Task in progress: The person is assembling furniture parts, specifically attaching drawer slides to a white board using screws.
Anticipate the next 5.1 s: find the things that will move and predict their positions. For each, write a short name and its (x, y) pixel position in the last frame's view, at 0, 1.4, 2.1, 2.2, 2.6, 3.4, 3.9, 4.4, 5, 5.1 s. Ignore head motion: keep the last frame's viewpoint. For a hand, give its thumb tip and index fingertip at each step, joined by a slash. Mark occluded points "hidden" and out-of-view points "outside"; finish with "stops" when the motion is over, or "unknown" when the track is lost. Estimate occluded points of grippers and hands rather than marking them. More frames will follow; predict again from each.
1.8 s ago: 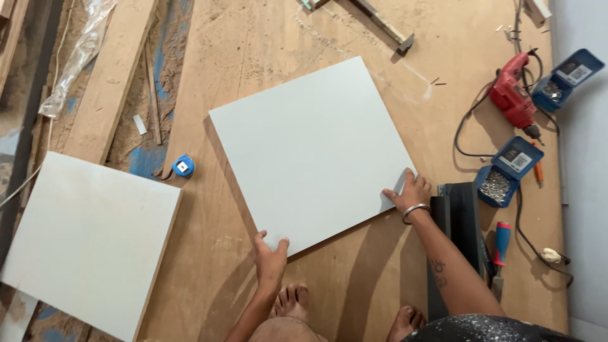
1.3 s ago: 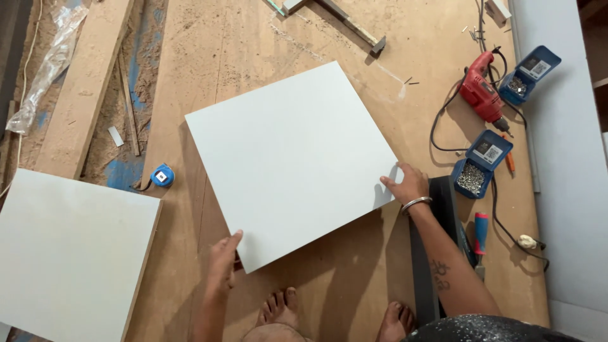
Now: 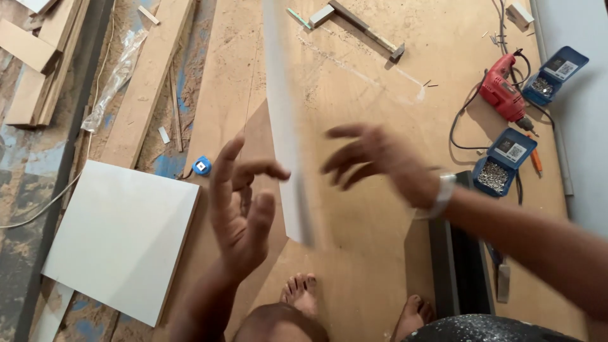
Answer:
white square board: (288, 128) (330, 148) (319, 145) (318, 146) (314, 147) (310, 144) (312, 141) (308, 143) stops
dark grey metal drawer slide: (470, 245) (470, 245) (476, 232) (476, 236) (477, 233) (512, 246) (443, 256) (458, 246) (483, 258) (481, 258)
left hand: (266, 182)/(253, 144) (251, 191)/(252, 198) (252, 189)/(258, 196) (252, 189)/(258, 196) (251, 191)/(255, 198) (244, 187)/(248, 194) (243, 182)/(246, 189) (242, 184)/(245, 191) (243, 180)/(247, 186) (243, 178)/(247, 185)
right hand: (375, 130)/(329, 140) (417, 157)/(410, 156) (434, 264)/(451, 258) (434, 266)/(452, 260) (472, 243)/(485, 232) (511, 232)/(500, 232) (462, 268)/(421, 254) (470, 261)/(455, 235) (466, 267)/(500, 244) (465, 270)/(498, 245)

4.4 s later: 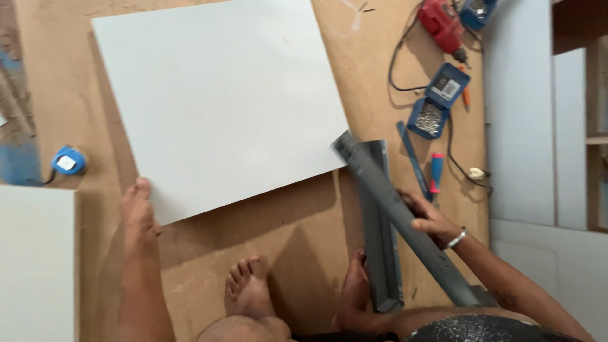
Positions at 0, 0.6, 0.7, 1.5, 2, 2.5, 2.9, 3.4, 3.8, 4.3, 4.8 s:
white square board: (223, 105) (217, 103) (217, 102) (217, 103) (218, 95) (225, 99) (236, 100) (236, 98) (233, 97) (227, 96) (220, 94)
dark grey metal drawer slide: (409, 223) (425, 214) (423, 213) (415, 215) stops
dark grey metal drawer slide: (380, 233) (380, 233) (380, 233) (375, 221) (400, 221) (440, 172) (336, 199) (341, 197) (345, 198) (414, 189) (388, 218)
left hand: (141, 177)/(150, 183) (139, 175)/(149, 180) (137, 174)/(147, 179) (128, 170)/(142, 175) (127, 171)/(140, 172) (135, 177)/(149, 179) (148, 178)/(163, 179) (152, 176)/(166, 178) (150, 177)/(165, 180) (153, 176)/(166, 180) (141, 173)/(156, 176)
right hand: (415, 223)/(399, 191) (407, 215)/(436, 187) (405, 217)/(433, 188) (383, 214)/(375, 211) (408, 227)/(400, 226) (434, 180)/(428, 174) (349, 196)/(353, 187) (348, 196)/(352, 187) (349, 199)/(358, 186) (422, 187)/(417, 186) (399, 222)/(394, 222)

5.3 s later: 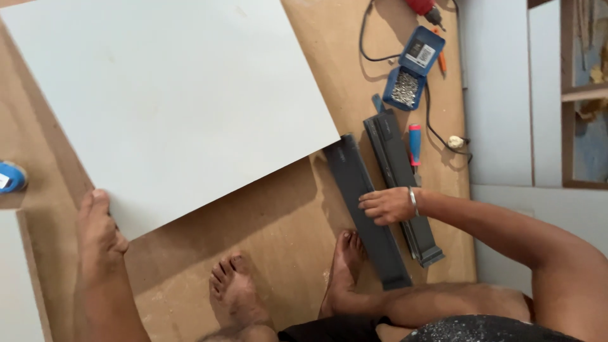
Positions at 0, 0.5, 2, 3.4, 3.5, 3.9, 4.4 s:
white square board: (176, 100) (178, 97) (173, 86) (196, 90) (195, 92) (192, 94) (198, 97)
dark grey metal drawer slide: (402, 185) (402, 185) (424, 175) (237, 190) (242, 190) (274, 180) (273, 181)
left hand: (96, 189)/(111, 187) (103, 188)/(115, 188) (74, 187)/(92, 186) (112, 188)/(124, 187) (115, 189)/(127, 187) (119, 191)/(134, 187) (116, 192)/(132, 188)
right hand: (382, 220)/(383, 217) (383, 216)/(381, 211) (443, 176)/(437, 165) (279, 169)/(268, 162) (275, 157)/(275, 155) (363, 136)/(367, 109) (360, 129)/(360, 134)

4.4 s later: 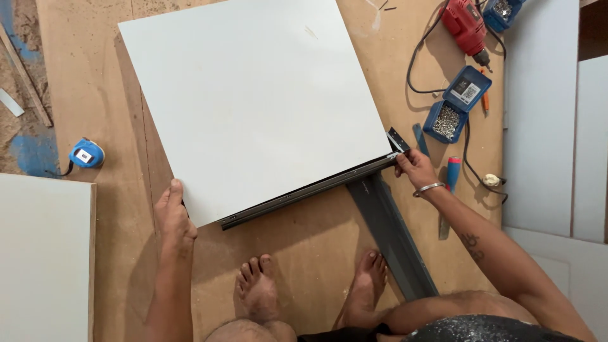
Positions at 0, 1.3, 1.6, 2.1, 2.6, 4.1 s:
dark grey metal drawer slide: (312, 191) (306, 194) (306, 194) (302, 194) stops
left hand: (175, 180)/(186, 179) (175, 186)/(187, 184) (194, 205)/(192, 190) (182, 211)/(187, 203) (212, 218)/(190, 216) (199, 215)/(196, 207)
right hand: (398, 154)/(397, 159) (391, 151)/(390, 165) (392, 151)/(390, 165) (391, 152)/(393, 167) (382, 154)/(387, 141) (384, 147)/(376, 149)

